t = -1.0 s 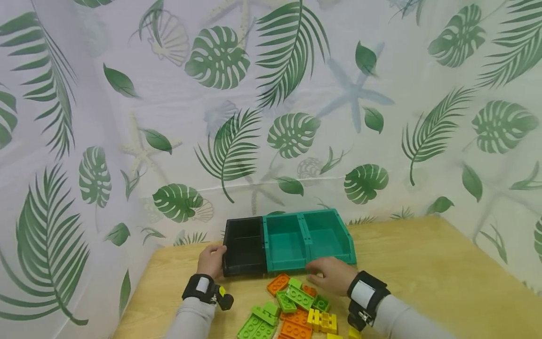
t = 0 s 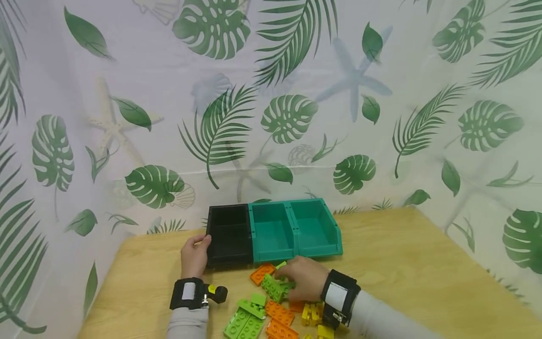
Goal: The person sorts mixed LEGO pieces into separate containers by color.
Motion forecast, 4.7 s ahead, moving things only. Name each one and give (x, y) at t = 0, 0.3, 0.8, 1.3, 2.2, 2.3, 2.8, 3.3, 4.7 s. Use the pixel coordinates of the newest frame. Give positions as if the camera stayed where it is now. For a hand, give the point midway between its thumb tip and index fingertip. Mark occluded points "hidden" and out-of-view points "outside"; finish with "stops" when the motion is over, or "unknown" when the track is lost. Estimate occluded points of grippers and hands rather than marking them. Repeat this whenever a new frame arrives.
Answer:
green flat LEGO plate: (274, 287) (293, 270) (300, 249) (306, 232) (307, 227) stops
small green LEGO brick: (281, 266) (281, 266) (281, 266) (281, 266) (284, 272) (285, 270) hidden hidden (306, 236)
right hand: (288, 278) (300, 258) (310, 219) (307, 216) (287, 266) (288, 265) (312, 221) (307, 222) (290, 290)

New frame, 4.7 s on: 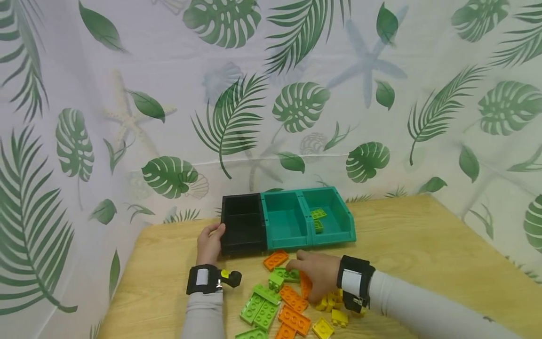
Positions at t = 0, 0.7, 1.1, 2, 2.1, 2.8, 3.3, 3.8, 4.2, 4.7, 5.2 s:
orange flat LEGO plate: (305, 283) (285, 232) (278, 228) hidden hidden (286, 220) stops
right hand: (303, 278) (287, 233) (284, 226) (278, 210) (282, 206) (347, 268) (350, 280) (316, 247) (254, 243) (241, 225) (238, 210)

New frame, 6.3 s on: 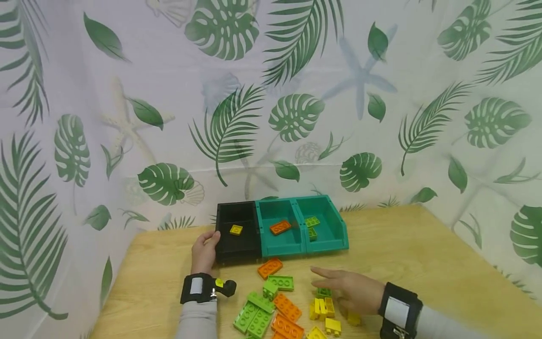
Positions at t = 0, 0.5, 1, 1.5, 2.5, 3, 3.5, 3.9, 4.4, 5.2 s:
green square LEGO brick: (324, 292) (333, 287) hidden hidden (323, 221) stops
small yellow LEGO brick: (354, 317) (354, 317) (354, 317) (354, 317) (354, 317) (357, 313) (324, 266) hidden hidden (244, 245)
right hand: (328, 280) (328, 280) (338, 222) (307, 216) (331, 239) (354, 309) (316, 266) (262, 257) (237, 233) (304, 193)

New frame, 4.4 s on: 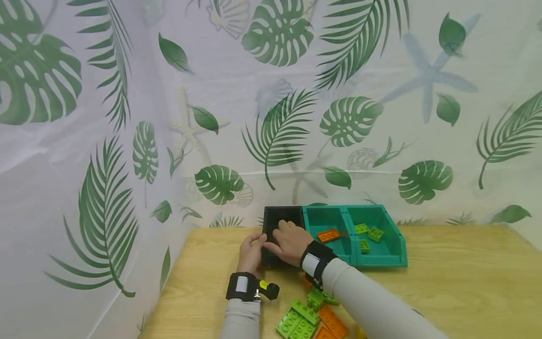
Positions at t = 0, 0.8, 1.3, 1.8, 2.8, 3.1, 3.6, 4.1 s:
orange flat LEGO plate: (315, 277) (315, 277) (315, 277) (315, 277) (328, 267) hidden hidden hidden
left hand: (274, 228) (274, 229) (271, 229) (285, 230) (333, 261) (341, 250) (339, 232) (342, 223)
right hand: (282, 237) (354, 201) (397, 227) stops

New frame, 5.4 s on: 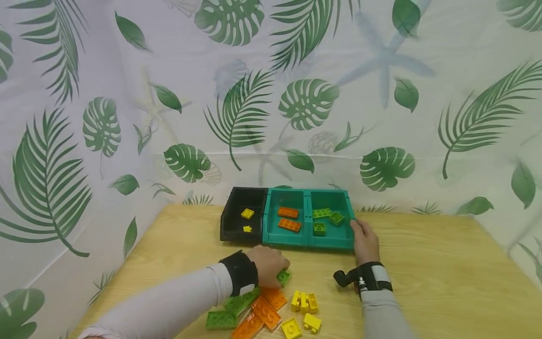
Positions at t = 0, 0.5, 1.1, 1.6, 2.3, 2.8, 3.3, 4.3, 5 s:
green flat LEGO plate: (283, 277) (298, 253) hidden hidden (333, 230) stops
left hand: (291, 268) (306, 245) (342, 228) (351, 221) (307, 202) (292, 239) (278, 268) (325, 248) (354, 222)

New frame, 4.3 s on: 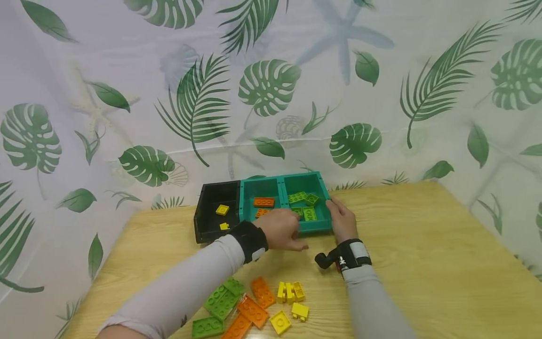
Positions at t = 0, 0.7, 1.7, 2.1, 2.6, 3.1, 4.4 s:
yellow LEGO brick: (281, 292) (281, 292) (281, 292) (279, 294) (270, 279) hidden hidden
left hand: (301, 236) (328, 205) (303, 247) (291, 286) (280, 270) (234, 229) (244, 193)

